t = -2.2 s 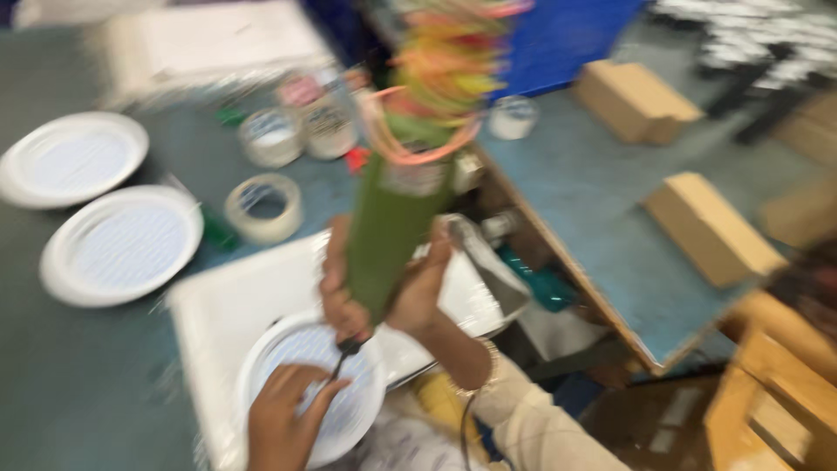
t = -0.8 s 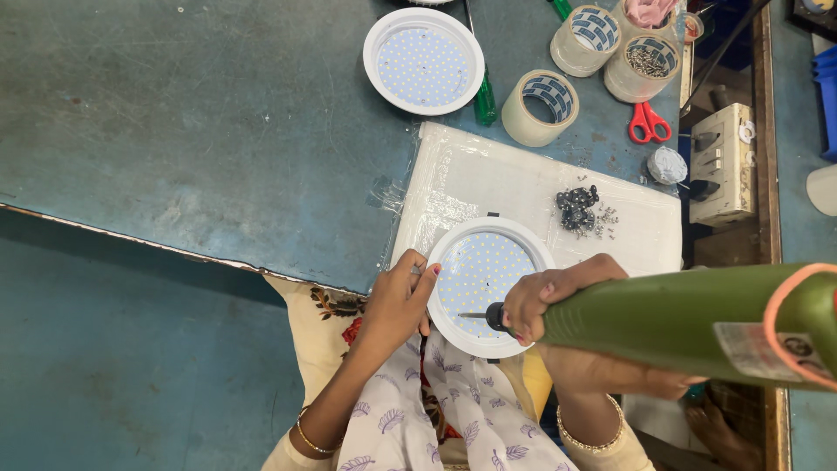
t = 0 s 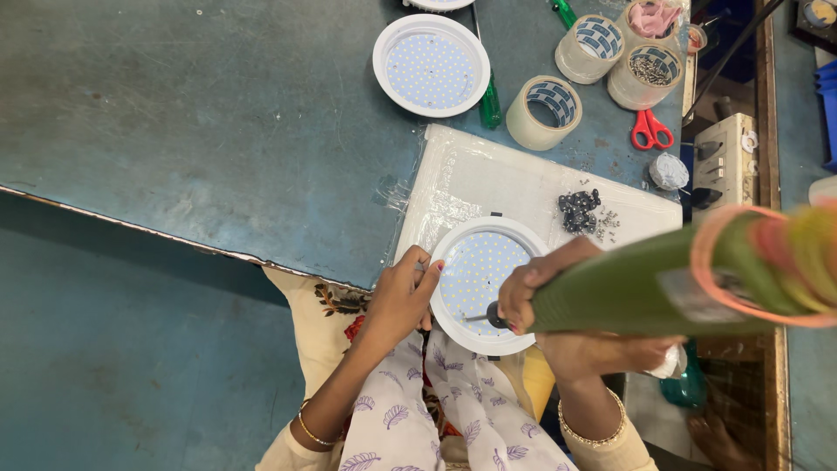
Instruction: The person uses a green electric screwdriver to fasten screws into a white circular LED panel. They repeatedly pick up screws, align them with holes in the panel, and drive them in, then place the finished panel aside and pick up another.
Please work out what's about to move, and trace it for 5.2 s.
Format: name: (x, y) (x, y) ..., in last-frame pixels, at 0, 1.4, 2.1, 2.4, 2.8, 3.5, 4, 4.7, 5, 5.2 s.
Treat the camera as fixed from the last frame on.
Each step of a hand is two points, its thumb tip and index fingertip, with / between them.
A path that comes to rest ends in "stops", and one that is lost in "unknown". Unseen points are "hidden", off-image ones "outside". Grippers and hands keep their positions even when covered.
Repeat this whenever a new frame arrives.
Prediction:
green electric screwdriver: (654, 285) (794, 248) outside outside outside (821, 207) (790, 199) (822, 183) outside outside
white circular LED panel: (490, 285) (487, 284) (510, 277) (510, 277) (510, 277) (505, 271) (503, 269) (508, 269) (503, 276) (503, 276)
left hand: (440, 266)/(434, 278) (499, 231)/(508, 217) (541, 282)/(568, 254) (546, 305)/(550, 289) (552, 292)/(545, 280) (529, 301)/(524, 247) (527, 299)/(521, 246) (532, 290)/(525, 250) (583, 255)/(583, 252) (584, 269)/(584, 258)
right hand: (686, 353)/(540, 282) outside/(694, 267) outside/(744, 268) outside/(757, 265) outside/(769, 257) outside/(705, 227) outside/(684, 215) outside/(706, 207) outside/(833, 237) outside

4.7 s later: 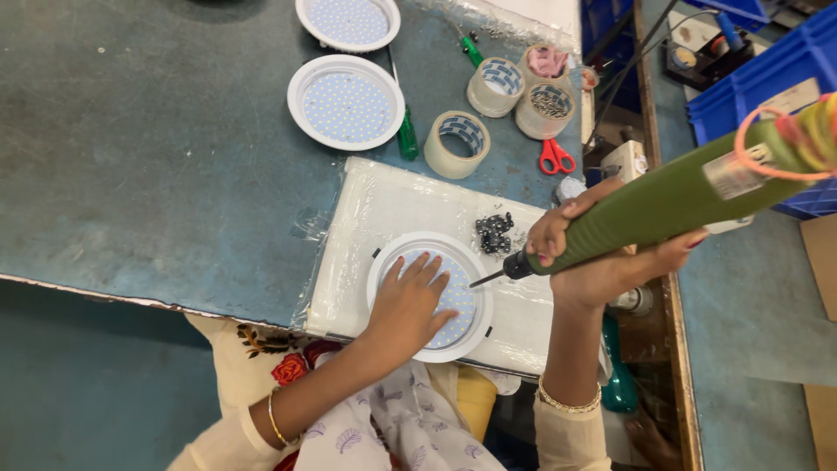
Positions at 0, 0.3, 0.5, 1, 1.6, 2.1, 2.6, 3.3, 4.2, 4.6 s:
green electric screwdriver: (660, 204) (758, 235) (784, 267) (753, 273) (693, 278) (665, 255) (603, 170) (565, 156) (657, 155) (767, 230)
white circular LED panel: (429, 296) (425, 303) (425, 303) (425, 303) (425, 303) (425, 303) (426, 304) (418, 298) (417, 309) (417, 309)
left hand: (455, 315)/(447, 276) (501, 277)/(501, 275) (506, 290)/(506, 280) (503, 278)/(504, 271) (464, 338)/(460, 329) (444, 320)/(439, 316) (428, 315)/(413, 277) (423, 306)/(409, 275) (426, 269)/(421, 262) (467, 246)/(464, 237)
right hand: (716, 256)/(582, 228) outside/(678, 249) outside/(721, 277) outside/(710, 289) (827, 332)/(648, 283) (762, 320)/(592, 276) (644, 233)/(515, 188) (593, 217)/(489, 184) (730, 204)/(593, 177) outside/(691, 256)

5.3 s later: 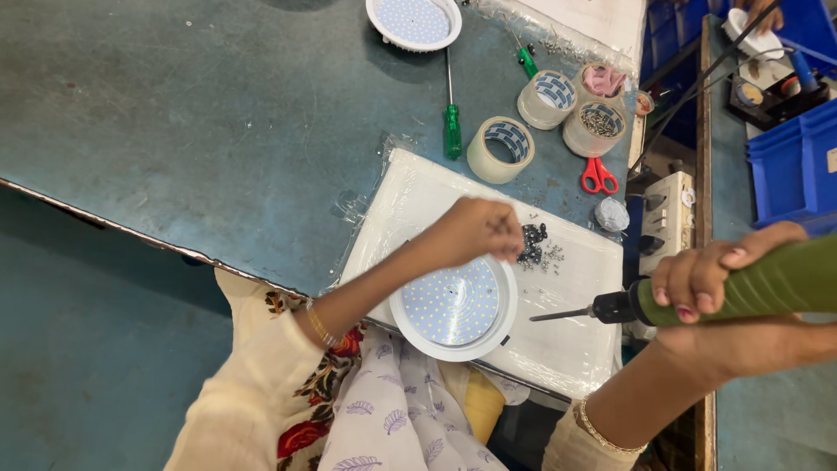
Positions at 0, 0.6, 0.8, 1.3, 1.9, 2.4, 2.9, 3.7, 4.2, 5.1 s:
green electric screwdriver: (745, 285) (718, 303) (714, 298) (686, 303) (657, 329) (641, 341) (637, 326) (766, 293) (792, 298) (726, 300)
left hand: (513, 245)/(513, 244) (472, 325)/(476, 298) (473, 323)/(475, 295) (459, 324)/(465, 274) (413, 255)/(397, 270) (416, 249)/(402, 265) (415, 251)/(402, 268) (528, 258)/(529, 260) (528, 251)/(531, 255) (458, 314)/(451, 306)
right hand: outside/(730, 291) outside/(697, 298) outside/(686, 296) (797, 393)/(633, 306) (740, 407)/(586, 332) (685, 421)/(579, 317) (705, 416)/(579, 321) outside/(727, 299) outside/(730, 301) (818, 397)/(661, 312)

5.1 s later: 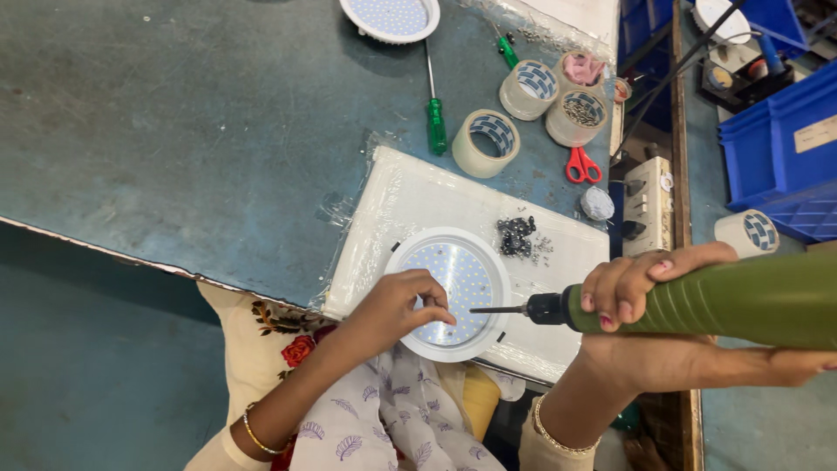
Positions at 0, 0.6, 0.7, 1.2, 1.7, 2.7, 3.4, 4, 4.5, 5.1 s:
green electric screwdriver: (719, 301) (678, 283) (669, 277) (622, 227) (598, 222) (556, 195) (593, 214) (653, 292) (647, 291) (633, 348)
left hand: (451, 320)/(443, 310) (444, 312)/(438, 307) (442, 310)/(431, 302) (398, 257)/(383, 255) (407, 256)/(393, 281) (407, 256)/(392, 280) (410, 258)/(393, 280) (408, 255)/(393, 274) (409, 255)/(395, 273) (410, 253)/(399, 270)
right hand: (811, 395)/(656, 314) (774, 370)/(622, 295) (775, 361)/(615, 291) (686, 299)/(533, 246) (640, 290)/(507, 243) (587, 259)/(473, 225) (655, 270)/(514, 224) (719, 365)/(578, 309) (720, 363)/(581, 306) (673, 433)/(552, 337)

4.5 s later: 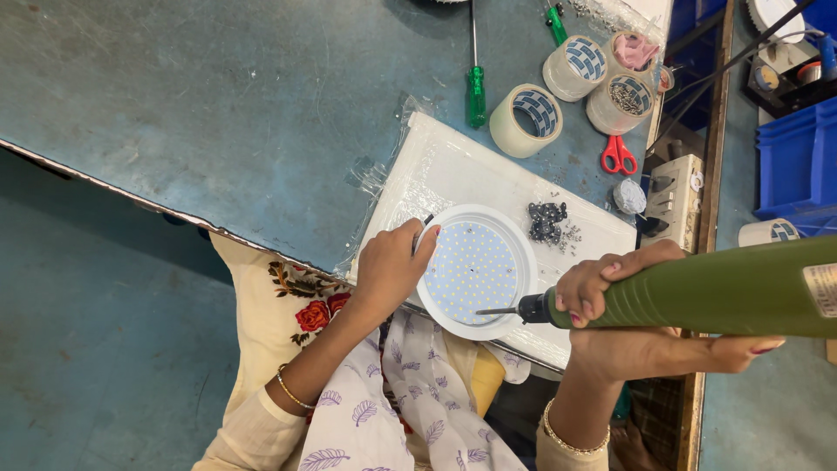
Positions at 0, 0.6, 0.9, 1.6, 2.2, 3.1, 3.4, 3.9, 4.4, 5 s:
green electric screwdriver: (700, 290) (675, 347) (722, 281) (718, 240) (705, 227) (694, 145) (685, 146) (667, 129) (661, 132) outside
white circular LED panel: (475, 272) (472, 267) (469, 273) (471, 269) (473, 263) (473, 267) (473, 265) (472, 261) (485, 275) (485, 187)
left hand: (436, 231)/(419, 248) (438, 228)/(423, 245) (440, 229)/(421, 245) (438, 228)/(421, 244) (438, 226)/(421, 238) (440, 227)/(423, 241) (440, 226)/(423, 239) (439, 226)/(422, 238) (440, 233)/(423, 245) (409, 152)/(392, 150)
right hand: (775, 372)/(621, 300) (711, 437)/(585, 328) (786, 359)/(671, 271) (790, 309)/(660, 245) (762, 288)/(633, 238) (740, 202)/(608, 164) (746, 201)/(607, 169) (714, 186)/(577, 154) (705, 183)/(573, 154) outside/(778, 309)

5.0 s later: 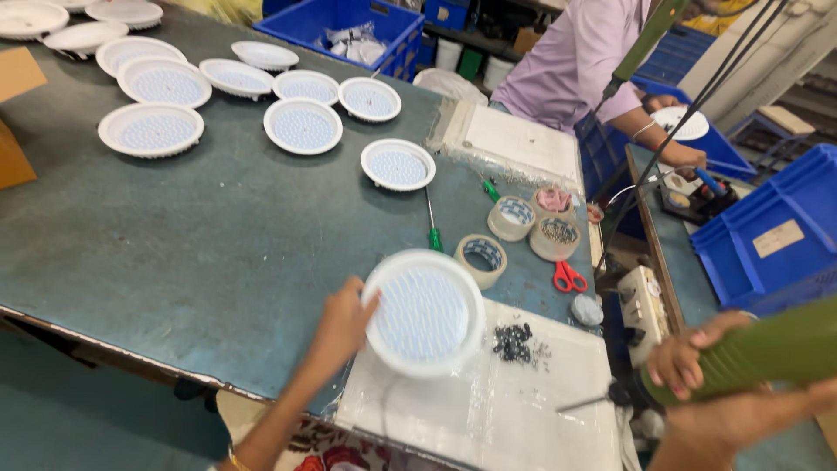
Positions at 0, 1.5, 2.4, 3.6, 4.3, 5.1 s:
green electric screwdriver: (752, 356) hidden (708, 321) stops
white circular LED panel: (422, 314) (478, 168) (478, 168) hidden hidden hidden
white circular LED panel: (398, 165) (394, 160) (401, 310) (451, 398) (448, 404) (448, 405)
left hand: (380, 297)/(367, 298) (427, 177)/(424, 165) (437, 352)/(435, 332) (447, 451)/(454, 360) (425, 451)/(465, 373) (448, 460)/(475, 378)
right hand: (835, 403)/(698, 373) (709, 353)/(647, 349) (695, 377)/(678, 366) (487, 382)/(485, 368) stops

